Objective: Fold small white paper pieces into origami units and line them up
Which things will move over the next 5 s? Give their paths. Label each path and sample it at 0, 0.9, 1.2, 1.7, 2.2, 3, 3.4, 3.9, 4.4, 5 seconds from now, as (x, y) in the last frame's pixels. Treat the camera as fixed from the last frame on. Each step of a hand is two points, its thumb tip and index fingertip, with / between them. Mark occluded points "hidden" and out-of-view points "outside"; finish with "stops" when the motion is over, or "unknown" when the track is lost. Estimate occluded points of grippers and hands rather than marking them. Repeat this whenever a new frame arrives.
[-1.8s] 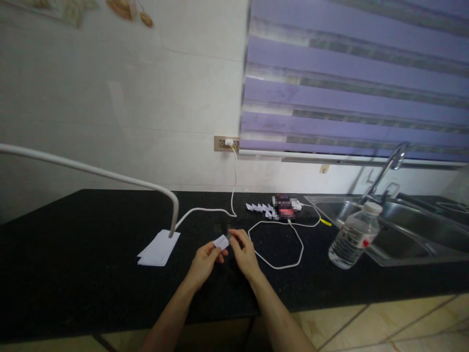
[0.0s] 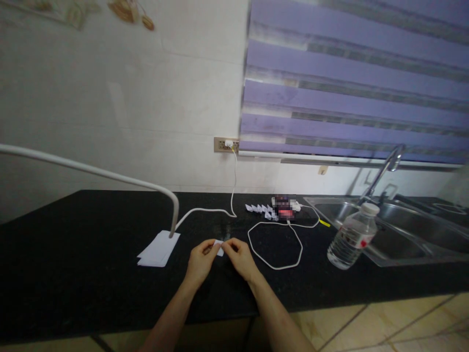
right hand: (225, 245)/(222, 250) (226, 245)/(226, 253) (229, 240)/(228, 247) (230, 241)/(227, 237) (227, 245)/(225, 243) (227, 245)/(222, 238) (226, 246)/(224, 246) stops

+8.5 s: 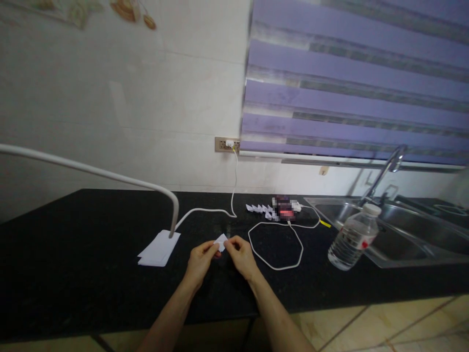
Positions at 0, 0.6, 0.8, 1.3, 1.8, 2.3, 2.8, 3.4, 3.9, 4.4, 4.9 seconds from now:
right hand: (227, 242)/(226, 247) (227, 242)/(225, 246) (228, 240)/(225, 247) (229, 240)/(225, 248) (229, 240)/(226, 248) (227, 241)/(225, 250) (229, 240)/(225, 240) (228, 243)/(224, 236) (228, 243)/(225, 241) (223, 247)/(218, 245) (224, 246)/(219, 243)

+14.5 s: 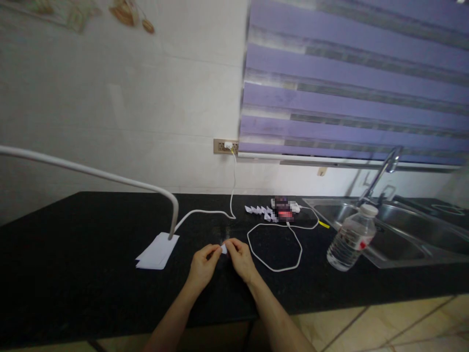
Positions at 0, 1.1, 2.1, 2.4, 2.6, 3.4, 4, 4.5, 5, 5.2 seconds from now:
right hand: (229, 241)/(222, 247) (226, 245)/(223, 244) (226, 244)/(224, 248) (226, 246)/(223, 246) (226, 247)/(223, 246) (225, 247)/(222, 245) (224, 249)/(218, 247) (231, 245)/(223, 242) stops

